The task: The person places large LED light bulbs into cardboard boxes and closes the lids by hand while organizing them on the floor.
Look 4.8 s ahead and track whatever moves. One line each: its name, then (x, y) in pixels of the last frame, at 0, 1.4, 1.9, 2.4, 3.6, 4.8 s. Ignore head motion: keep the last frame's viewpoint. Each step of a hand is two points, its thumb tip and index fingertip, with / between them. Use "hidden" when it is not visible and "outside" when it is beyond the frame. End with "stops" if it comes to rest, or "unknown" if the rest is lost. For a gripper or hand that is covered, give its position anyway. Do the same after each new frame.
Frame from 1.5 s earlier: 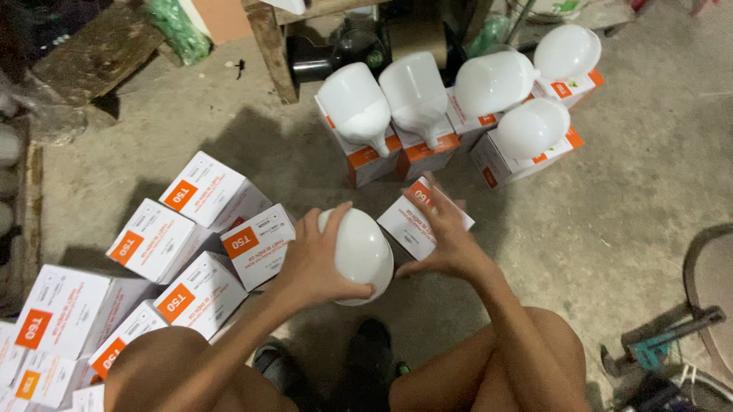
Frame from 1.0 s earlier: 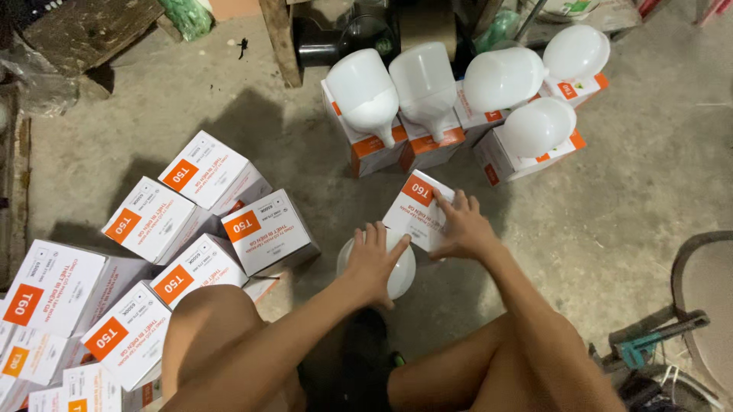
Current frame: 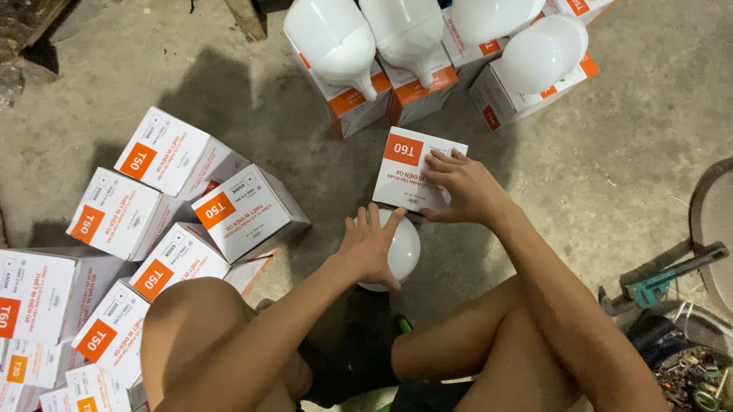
large white LED bulb: (386, 248) (386, 240) (380, 234) (391, 237) (358, 179) (313, 129)
white and orange T60 box: (418, 174) (419, 169) (418, 171) (421, 169) (400, 163) (379, 161)
left hand: (393, 294)/(399, 209) (390, 283)/(402, 204) (388, 280)/(396, 200) (400, 280)/(402, 199) (364, 199)/(329, 115) (352, 170)/(283, 82)
right hand: (428, 214)/(424, 175) (423, 199)/(433, 168) (455, 160)/(463, 161) (409, 194)/(478, 133) (430, 181)/(436, 154) (410, 187)/(412, 189)

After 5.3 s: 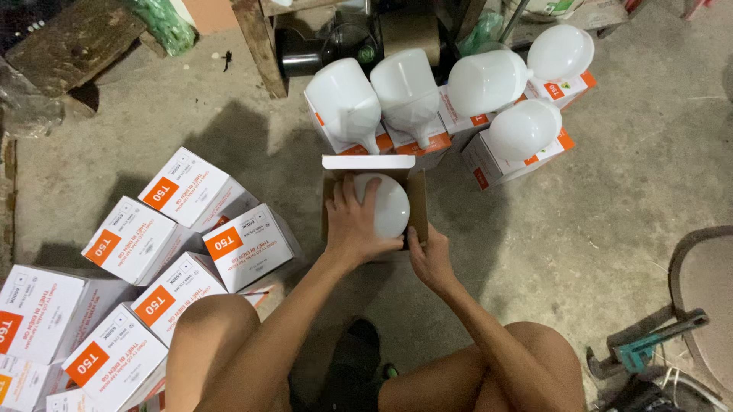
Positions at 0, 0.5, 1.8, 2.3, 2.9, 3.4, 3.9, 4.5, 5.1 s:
white and orange T60 box: (373, 208) (378, 217) (380, 225) (378, 222) (374, 222) (374, 225) (332, 172) (206, 97) (235, 119)
large white LED bulb: (345, 102) (345, 102) (345, 102) (345, 102) (345, 102) (345, 102) (345, 102) (345, 102) (336, 117)
left hand: (400, 245)/(373, 177) (399, 236)/(390, 202) (373, 263)/(378, 232) (373, 251)/(378, 229) (359, 268)/(381, 194) (370, 274)/(383, 194) (323, 248)/(321, 136) (240, 175)/(178, 46) (260, 154)/(219, 83)
right hand: (413, 227)/(410, 234) (409, 236)/(412, 203) (411, 255)/(410, 239) (401, 245)/(404, 236) (398, 251)/(402, 236) (410, 247)/(411, 239) (411, 192)/(404, 172) (376, 126)/(384, 111) (336, 112)/(346, 77)

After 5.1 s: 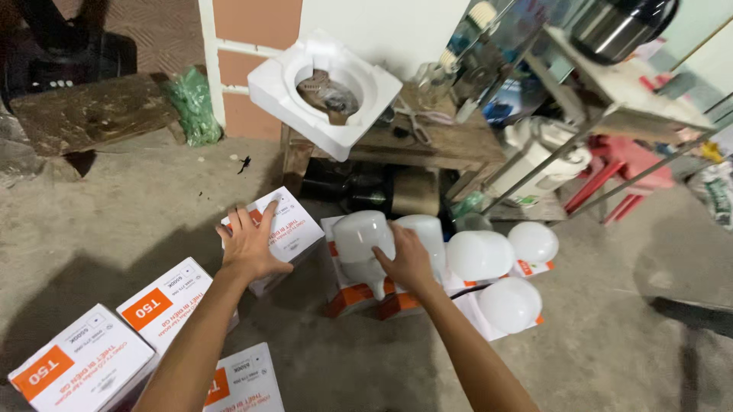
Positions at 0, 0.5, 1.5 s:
large white LED bulb: (364, 248) (371, 234) (359, 257)
left hand: (289, 273)/(271, 200) (305, 272)/(282, 212) (374, 245)/(337, 226)
right hand: (373, 250)/(388, 222) (360, 255)/(399, 219) (355, 297)/(386, 242)

